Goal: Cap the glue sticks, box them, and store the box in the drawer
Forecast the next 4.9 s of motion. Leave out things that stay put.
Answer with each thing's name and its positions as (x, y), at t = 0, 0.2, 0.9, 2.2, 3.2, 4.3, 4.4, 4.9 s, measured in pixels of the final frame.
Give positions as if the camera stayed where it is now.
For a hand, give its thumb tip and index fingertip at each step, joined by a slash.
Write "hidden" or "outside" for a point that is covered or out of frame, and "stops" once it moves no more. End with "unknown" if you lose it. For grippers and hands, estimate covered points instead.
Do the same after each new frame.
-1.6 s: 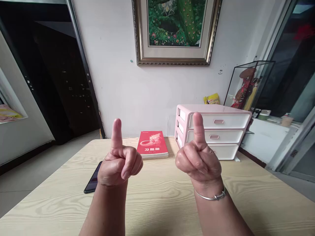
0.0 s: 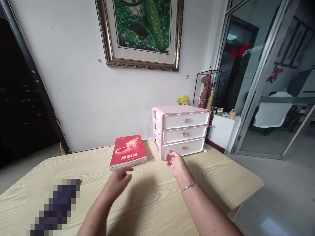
white bottom drawer with pink handle: (185, 148) (185, 148) (191, 154) (185, 149) stops
clear plastic hinged box: hidden hidden hidden (179, 156) (211, 178) (186, 160) (182, 169) (161, 189)
left hand: (131, 176)/(133, 170) (146, 188)/(150, 187) (154, 191)/(156, 198) (155, 191)/(156, 199) (154, 191)/(157, 197) (156, 194)/(158, 194) (154, 191)/(157, 188) (165, 208)/(161, 175)

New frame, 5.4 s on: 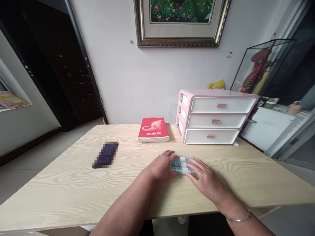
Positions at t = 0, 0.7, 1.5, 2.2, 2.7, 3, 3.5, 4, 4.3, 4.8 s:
clear plastic hinged box: (182, 165) (185, 168) (189, 170) (194, 172) (202, 173) (201, 176) (193, 176) (184, 172) (182, 170) (189, 175)
left hand: (176, 175)/(179, 158) (175, 174)/(179, 159) (173, 170)/(177, 161) (170, 169)/(175, 161) (171, 167)/(172, 160) (173, 170)/(174, 161) (173, 171)/(176, 161) (175, 172)/(176, 161) (177, 174)/(177, 165) (170, 176)/(169, 155)
right hand: (189, 172)/(185, 164) (188, 174)/(182, 163) (182, 169)/(180, 160) (185, 175)/(183, 168) (182, 169)/(185, 166) (184, 170)/(184, 166) (186, 170)/(183, 165) (186, 169)/(181, 164) (187, 169)/(181, 162) (184, 173)/(182, 156)

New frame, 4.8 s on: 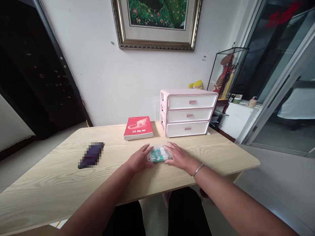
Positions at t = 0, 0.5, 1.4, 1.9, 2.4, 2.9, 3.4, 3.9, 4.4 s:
green and white glue stick: hidden (160, 151) (160, 151) (162, 154) (161, 156) (162, 153) (151, 162) (134, 147) (141, 144)
green and white glue stick: hidden (161, 156) (161, 156) (161, 156) (161, 159) (162, 156) (150, 165) (135, 150) (141, 147)
small white glue cap: hidden hidden hidden hidden hidden hidden hidden (137, 145) (145, 143)
left hand: (153, 165)/(153, 148) (155, 144)/(155, 149) (156, 147)/(158, 147) (156, 147)/(158, 147) (157, 146)/(159, 148) (155, 145)/(156, 145) (156, 172)/(159, 152) (134, 157)/(135, 149) (142, 151)/(140, 143)
right hand: (165, 161)/(163, 147) (169, 142)/(168, 143) (175, 160)/(172, 158) (171, 162)/(170, 159) (167, 164)/(168, 161) (168, 161)/(168, 159) (161, 168)/(154, 161) (164, 169)/(165, 164) (166, 172)/(165, 165)

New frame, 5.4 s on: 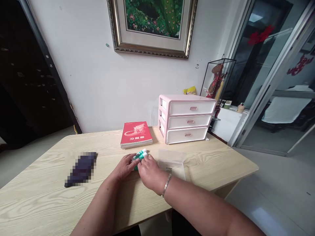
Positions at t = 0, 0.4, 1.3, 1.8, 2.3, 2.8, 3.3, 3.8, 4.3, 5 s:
clear plastic hinged box: (172, 170) (175, 169) (191, 155) stops
green and white glue stick: (137, 167) (142, 166) (142, 161) (143, 156) (151, 152) (135, 143) (137, 146) (143, 142) (140, 140) (140, 140)
green and white glue stick: (139, 154) (140, 153) (140, 153) (140, 153) (140, 153) (140, 153) (140, 153) (144, 152) (144, 149) (152, 156)
green and white glue stick: (140, 158) (141, 160) (146, 150) stops
small white glue cap: hidden (147, 165) (146, 161) (146, 160) (150, 156) (154, 152) (156, 153) stops
small white glue cap: (145, 155) (146, 156) (149, 150) stops
left hand: (140, 160)/(139, 155) (142, 167)/(142, 156) (139, 170)/(140, 162) (142, 166)/(143, 161) (151, 164)/(151, 160) (133, 150)/(132, 153) (132, 151)/(134, 147) (144, 152)/(140, 155) (143, 153)/(141, 152) (154, 155)/(149, 164)
right hand: (141, 173)/(140, 167) (174, 174)/(172, 177) (153, 155)/(149, 153) (152, 149)/(151, 153) (151, 153)/(148, 156) (158, 145)/(155, 146) (155, 154)/(155, 153) (157, 149)/(156, 149) (158, 144)/(156, 147) (157, 150)/(152, 151)

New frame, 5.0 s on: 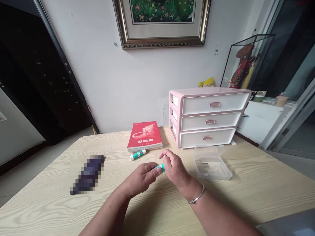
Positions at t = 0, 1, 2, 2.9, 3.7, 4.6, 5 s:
green and white glue stick: (138, 155) (138, 155) (138, 155) (138, 155) (149, 154) stops
green and white glue stick: (159, 168) (145, 160) (141, 157) (141, 157) (149, 158) stops
green and white glue stick: (148, 166) (148, 166) (158, 171) (150, 165) stops
small white glue cap: (154, 163) (154, 163) hidden (175, 165) (174, 168) stops
left hand: (161, 168)/(155, 178) (144, 160)/(144, 157) (163, 174)/(160, 176) (151, 168)/(150, 159) (150, 166)/(151, 155) (143, 168)/(141, 155) (145, 168)/(143, 157)
right hand: (166, 159)/(160, 160) (172, 157)/(169, 154) (162, 162)/(157, 164) (175, 166)/(173, 160) (172, 157)/(172, 154) stops

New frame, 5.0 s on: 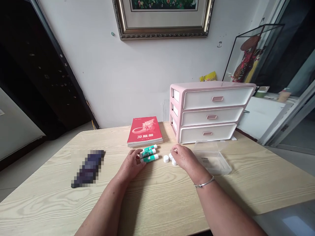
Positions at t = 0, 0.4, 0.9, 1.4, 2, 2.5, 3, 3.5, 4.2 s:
left hand: (145, 162)/(143, 152) (146, 160)/(146, 151) (135, 150)/(137, 154) (82, 150)/(96, 203) (96, 127)/(113, 158) (92, 131)/(109, 157) (87, 136)/(105, 163) (97, 136)/(112, 162) (93, 138)/(111, 165)
right hand: (173, 150)/(172, 152) (171, 151)/(170, 153) (162, 151)/(162, 154) (177, 133)/(177, 178) (173, 116)/(167, 146) (170, 123)/(164, 149) (175, 125)/(169, 154) (176, 125)/(169, 153) (180, 126)/(172, 152)

